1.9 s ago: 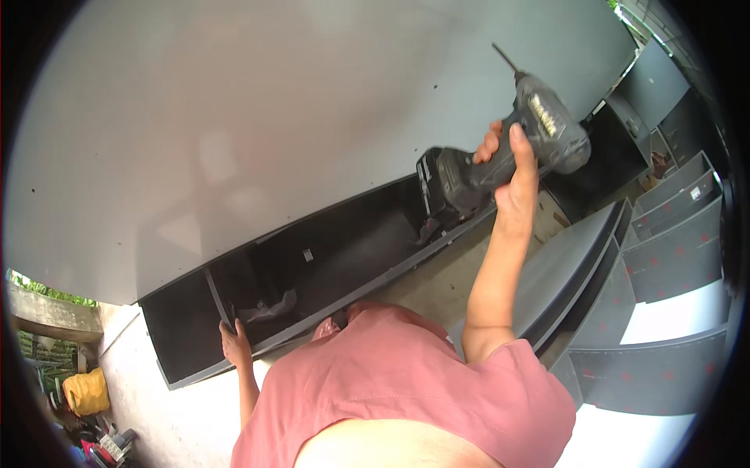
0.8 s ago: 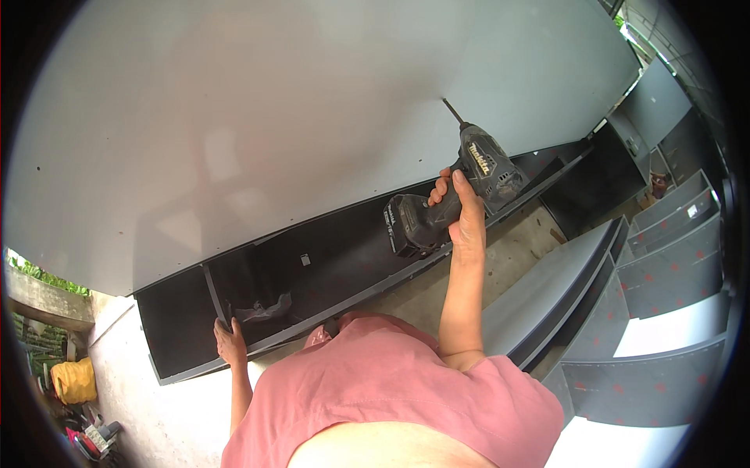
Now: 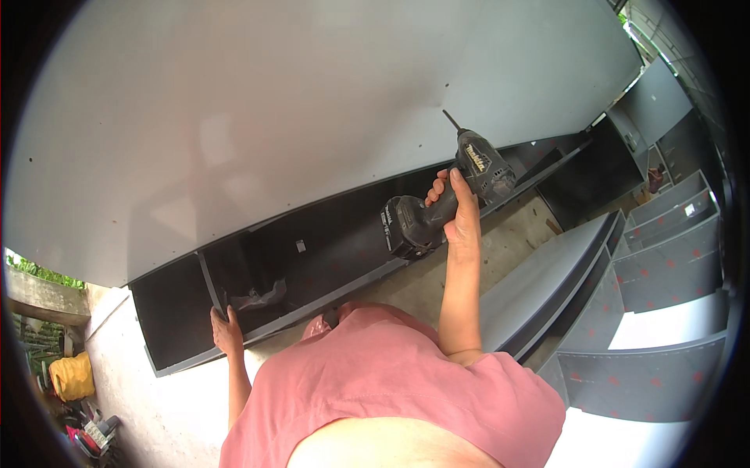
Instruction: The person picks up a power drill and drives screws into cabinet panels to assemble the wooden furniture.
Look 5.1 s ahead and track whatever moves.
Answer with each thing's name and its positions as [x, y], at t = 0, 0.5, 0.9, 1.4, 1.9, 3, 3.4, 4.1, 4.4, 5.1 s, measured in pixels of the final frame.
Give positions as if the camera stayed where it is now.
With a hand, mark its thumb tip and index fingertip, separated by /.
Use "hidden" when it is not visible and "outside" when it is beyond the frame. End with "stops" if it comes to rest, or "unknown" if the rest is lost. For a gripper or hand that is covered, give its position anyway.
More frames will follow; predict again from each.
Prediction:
black Makita cordless drill: [452, 195] [424, 228] [428, 230] [416, 242] [374, 270] [314, 286] [313, 286] [313, 286] [316, 289] [365, 290]
left hand: [229, 308]/[212, 308] [230, 313]/[212, 312] [228, 315]/[211, 315] [228, 319]/[212, 318] [222, 322]/[208, 322] [219, 329]/[205, 327] unknown
right hand: [454, 170]/[442, 174] [426, 202]/[419, 209] [431, 205]/[422, 211] [419, 216]/[410, 221] [353, 269]/[358, 269] [314, 301]/[320, 280] [313, 301]/[318, 280] [311, 302]/[318, 281] [314, 304]/[321, 283] [344, 298]/[366, 276]

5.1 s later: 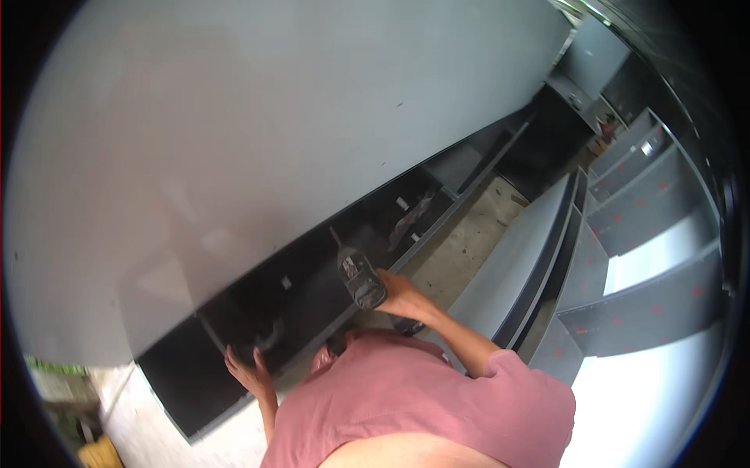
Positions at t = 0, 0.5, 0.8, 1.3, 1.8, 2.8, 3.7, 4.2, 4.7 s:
black Makita cordless drill: [375, 289] [489, 197] [537, 160] [530, 157] [554, 130] [554, 103] [549, 105] [544, 116] [543, 114]
left hand: [254, 349]/[227, 346] [430, 212]/[441, 221] [504, 169]/[514, 177] [491, 153]/[508, 157] [529, 119]/[532, 132] [541, 93]/[543, 104] [535, 95]/[538, 105] [532, 106]/[533, 117] [534, 105]/[535, 114]
right hand: [360, 300]/[372, 278] [509, 189]/[499, 181] [557, 146]/[545, 141] [542, 147]/[535, 141] [562, 123]/[556, 119] [558, 99]/[553, 99] [552, 99]/[547, 100] [546, 112]/[540, 112] [544, 111]/[537, 112]

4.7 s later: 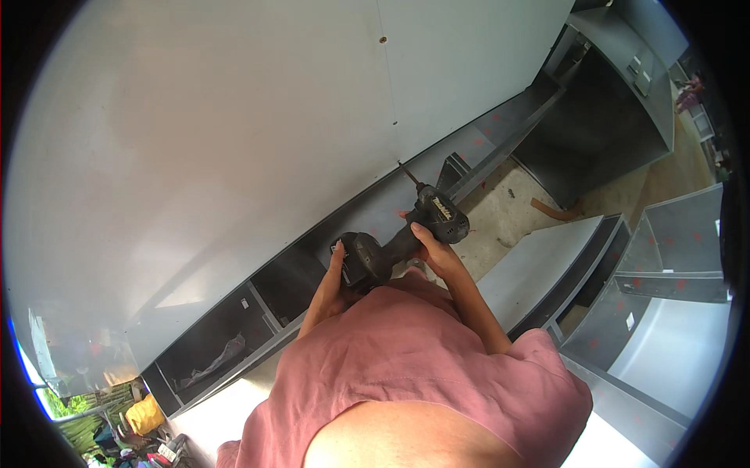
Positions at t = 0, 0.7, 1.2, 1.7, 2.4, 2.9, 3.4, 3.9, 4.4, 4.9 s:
black Makita cordless drill: [403, 240] [404, 247] [403, 233] [392, 230] [490, 281] [528, 204] [513, 170] [615, 35] [588, 19] [629, 24]
left hand: [337, 243]/[368, 246] [330, 249]/[363, 249] [289, 236]/[339, 222] [283, 236]/[329, 218] [237, 287]/[329, 221] [246, 222]/[355, 175] [238, 221]/[356, 163] [189, 137]/[381, 64] [188, 131]/[360, 61] [257, 19]/[440, 23]
right hand: [415, 225]/[406, 216] [415, 232]/[412, 217] [397, 252]/[404, 184] [393, 248]/[396, 179] [508, 431]/[535, 199] [687, 342]/[615, 20] [646, 252]/[547, 13] unknown

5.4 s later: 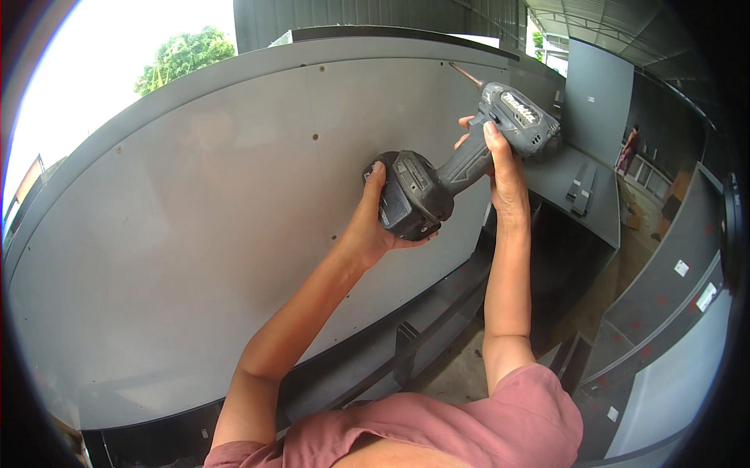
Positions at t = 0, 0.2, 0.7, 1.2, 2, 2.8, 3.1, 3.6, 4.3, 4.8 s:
black Makita cordless drill: [465, 161] [472, 161] [478, 161] [466, 302] [465, 284] [473, 268] [472, 268] [480, 266] [496, 249] [499, 247]
left hand: [377, 161]/[422, 178] [386, 160]/[430, 178] [393, 156]/[434, 176] [417, 293]/[439, 314] [425, 278]/[442, 298] [437, 267]/[455, 276] [439, 266]/[453, 275] [447, 261]/[464, 272] [471, 238]/[477, 258] [472, 236]/[480, 256]
right hand: [488, 124]/[470, 125] [493, 124]/[474, 126] [498, 130]/[484, 129] [479, 283]/[478, 278] [473, 269]/[468, 270] [479, 255]/[471, 259] [479, 254]/[471, 257] [486, 252]/[479, 255] [506, 235]/[497, 240] [508, 236]/[499, 239]

